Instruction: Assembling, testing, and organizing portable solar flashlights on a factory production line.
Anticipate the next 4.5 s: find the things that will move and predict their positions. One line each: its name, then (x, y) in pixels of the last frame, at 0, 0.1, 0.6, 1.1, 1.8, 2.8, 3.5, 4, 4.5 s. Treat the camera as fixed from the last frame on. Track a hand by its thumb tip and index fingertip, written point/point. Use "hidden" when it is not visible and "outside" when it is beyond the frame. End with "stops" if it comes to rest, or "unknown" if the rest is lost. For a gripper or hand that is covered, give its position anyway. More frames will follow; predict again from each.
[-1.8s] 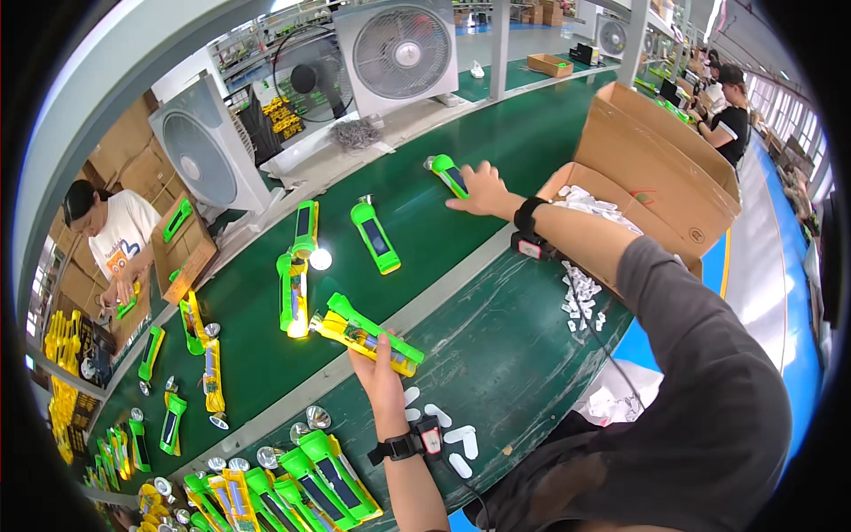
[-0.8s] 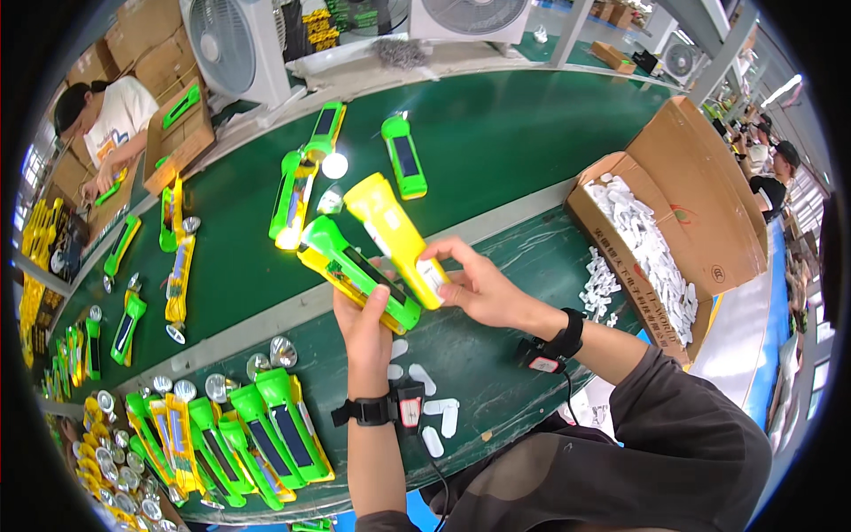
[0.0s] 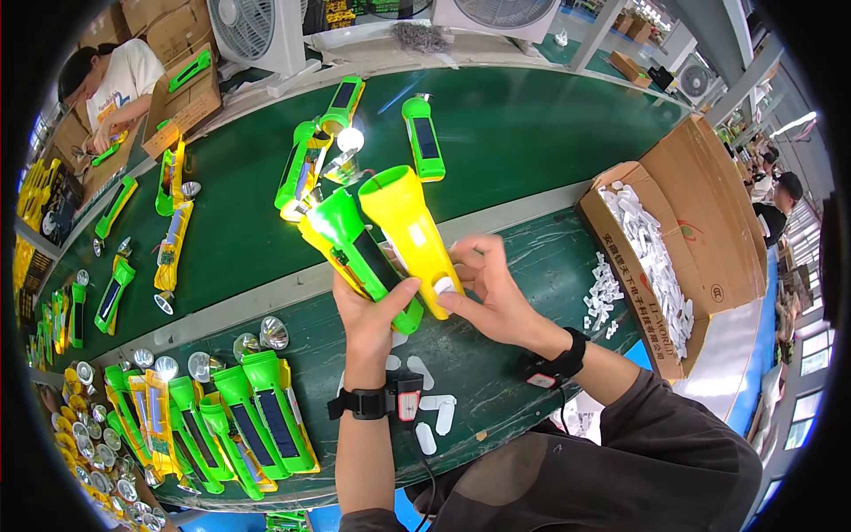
green and yellow solar flashlight: (359, 259) (362, 258) (357, 259) (359, 262) (370, 260) (366, 249) (354, 263) (340, 261) (345, 260)
green and yellow solar flashlight: (411, 241) (412, 239) (481, 186) (479, 195) (516, 126) (531, 129) stops
left hand: (418, 281)/(377, 242) (418, 279)/(378, 242) (400, 271)/(364, 237) (397, 269)/(362, 239) (374, 258)/(378, 247) (338, 254)/(361, 223) (337, 253)/(360, 245) (348, 247)/(343, 236) (354, 247)/(346, 235)
right hand: (444, 303)/(445, 274) (444, 287)/(448, 237) (518, 193)/(480, 195) (502, 198)/(468, 198) (521, 122)/(523, 133) (416, 274)/(399, 245) (395, 306)/(386, 273) (436, 364)/(425, 357) (433, 377)/(427, 359)

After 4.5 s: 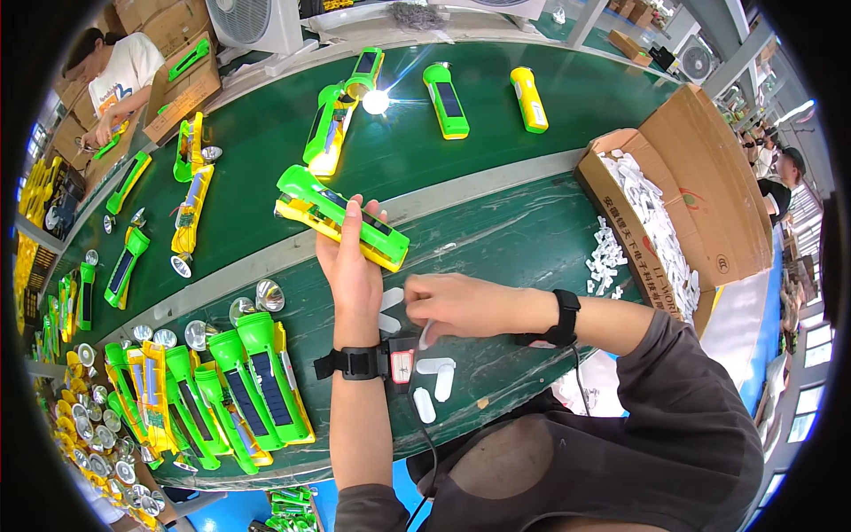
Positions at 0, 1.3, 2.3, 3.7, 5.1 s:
green and yellow solar flashlight: (342, 219) (334, 205) (345, 205) (366, 225) (416, 234)
white oval plastic cover: (427, 334) (333, 220) (348, 220) (342, 230) (404, 226)
left hand: (350, 204)/(343, 197) (391, 212)/(348, 185) (385, 235)/(357, 206) (355, 214)/(367, 204) (423, 260)/(422, 217)
right hand: (431, 340)/(425, 321) (345, 224)/(357, 218) (373, 227)/(377, 219) (392, 283)/(394, 232) (443, 207)/(448, 197)

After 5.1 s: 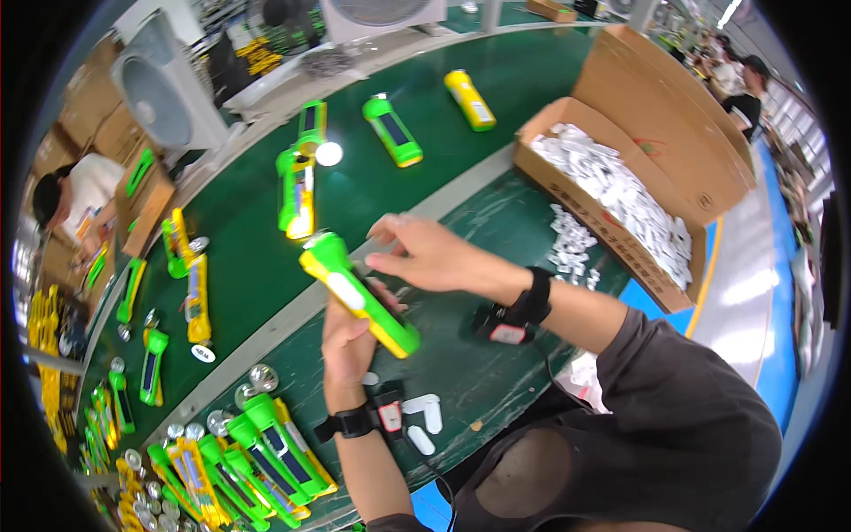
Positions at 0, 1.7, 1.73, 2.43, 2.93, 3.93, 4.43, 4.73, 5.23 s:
green and yellow solar flashlight: (359, 295) (346, 285) (346, 285) (349, 289) (343, 292) (253, 242) (250, 223) stops
green and yellow solar flashlight: (311, 125) (311, 125) (311, 125) (311, 125) (311, 125) (311, 125) (337, 112) (337, 105) (341, 124)
white oval plastic cover: (346, 291) (328, 287) (328, 286) hidden hidden hidden hidden hidden hidden
left hand: (369, 319)/(363, 274) (381, 301)/(331, 259) (381, 302)/(330, 259) (376, 302)/(333, 261) (353, 295)/(332, 265) (257, 252)/(238, 242) (246, 259)/(224, 251) (272, 290)/(253, 282) (277, 308)/(268, 298)
right hand: (377, 261)/(383, 247) (341, 264)/(339, 253) (338, 263)/(336, 249) (340, 277)/(329, 255) (352, 239)/(347, 221) (335, 103)/(313, 99) (359, 114)/(347, 102) (355, 95)/(345, 83) (356, 113)/(339, 113)

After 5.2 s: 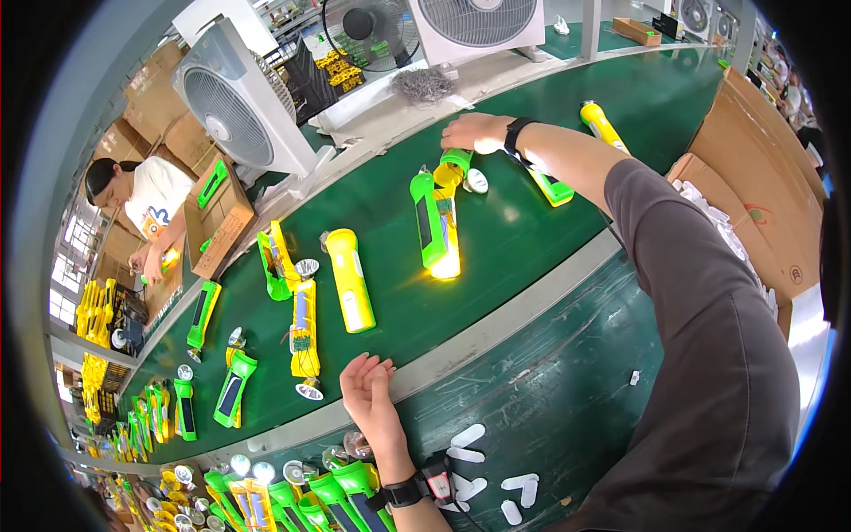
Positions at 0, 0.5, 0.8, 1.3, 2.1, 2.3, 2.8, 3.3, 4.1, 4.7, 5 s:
green and yellow solar flashlight: (453, 162) (460, 124) (459, 317) (446, 383) (454, 382) (442, 394) (299, 502) (277, 508) (292, 520) stops
green and yellow solar flashlight: (435, 226) (435, 226) (435, 226) (435, 226) (435, 226) (435, 226) (435, 226) (447, 211) (438, 288) (433, 350) (417, 365)
left hand: (377, 368)/(366, 354) (370, 362)/(359, 348) (411, 370)/(429, 334) (421, 379)/(443, 354) (413, 387)/(435, 353) (457, 381)/(446, 366) (313, 498)/(284, 468) (288, 514)/(255, 498) (299, 511)/(247, 495) (461, 420)/(403, 391) (364, 378)/(397, 325)
right hand: (466, 148)/(446, 146) (485, 140)/(480, 115) (450, 342)/(474, 311) (475, 410)/(472, 370) (479, 398)/(460, 358) (471, 422)/(457, 383) (524, 337)/(515, 329) (436, 221)/(467, 198) (457, 314)/(459, 260) (470, 350)/(444, 320) (455, 392)/(443, 336)

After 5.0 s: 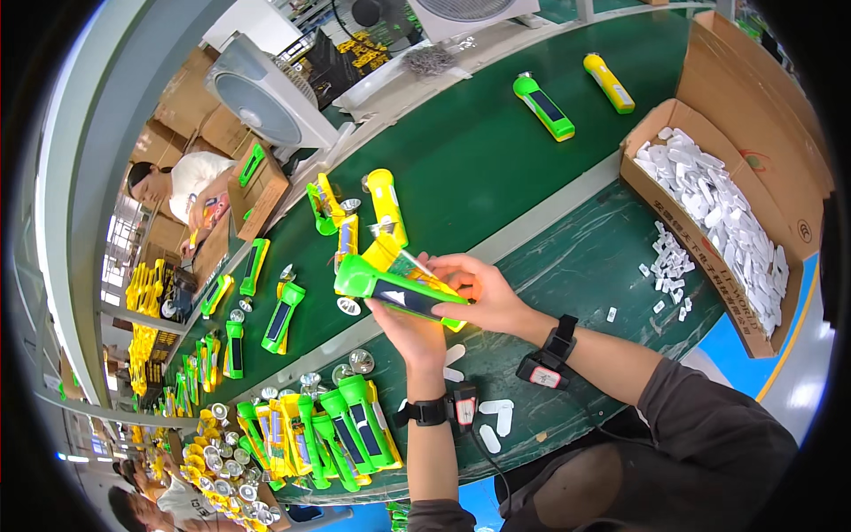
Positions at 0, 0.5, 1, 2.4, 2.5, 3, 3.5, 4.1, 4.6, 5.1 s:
green and yellow solar flashlight: (402, 283) (406, 300) (408, 281) (385, 306) (385, 305) (366, 321) (375, 310) (374, 303) (373, 305) (386, 318)
white oval plastic cover: (453, 375) (453, 375) (453, 375) (453, 375) (453, 375) (439, 351) (421, 321) (384, 314) (379, 318) (383, 307)
left hand: (363, 297)/(395, 257) (372, 309)/(395, 279) (403, 296)/(405, 274) (409, 292)/(400, 281) (400, 293)/(393, 283) (373, 308)/(370, 297) (404, 295)/(390, 284) (428, 293)/(398, 281) (415, 297)/(404, 285) (384, 308)/(412, 287)
right hand: (437, 311)/(429, 265) (443, 322)/(431, 290) (447, 287)/(442, 274) (435, 315)/(433, 297) (446, 330)/(443, 313) (469, 375)/(460, 369) (432, 326)/(422, 308) (394, 312)/(398, 306) (401, 321)/(393, 308) (433, 330)/(421, 299)

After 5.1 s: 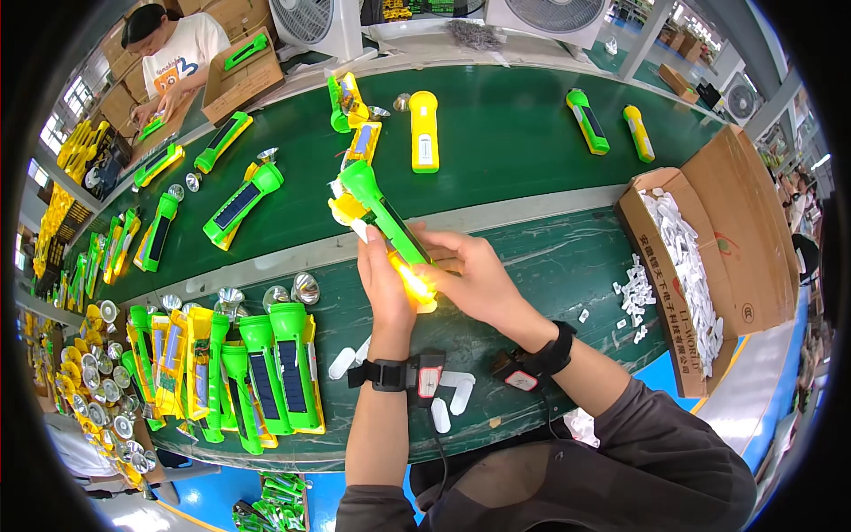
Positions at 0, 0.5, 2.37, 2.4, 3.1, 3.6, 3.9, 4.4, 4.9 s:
green and yellow solar flashlight: (386, 235) (398, 232) (432, 269) (433, 267) (425, 246) (435, 242) (432, 243) (428, 241) (428, 236)
white oval plastic cover: (360, 230) (372, 228) hidden hidden (432, 225) (448, 222) hidden hidden hidden
left hand: (363, 231)/(398, 221) (373, 227)/(403, 214) (442, 294)/(447, 249) (443, 292)/(447, 248) (428, 236)/(427, 219) (451, 243)/(433, 212) (451, 245)/(430, 214) (453, 246)/(419, 212) (448, 249)/(407, 204)
right hand: (419, 272)/(411, 235) (434, 273)/(431, 230) (427, 219)/(417, 219) (427, 219)/(418, 217) (574, 332)/(580, 312) (583, 277)/(577, 272) (584, 283)/(580, 275) (472, 216)/(476, 213) (430, 209)/(434, 208)

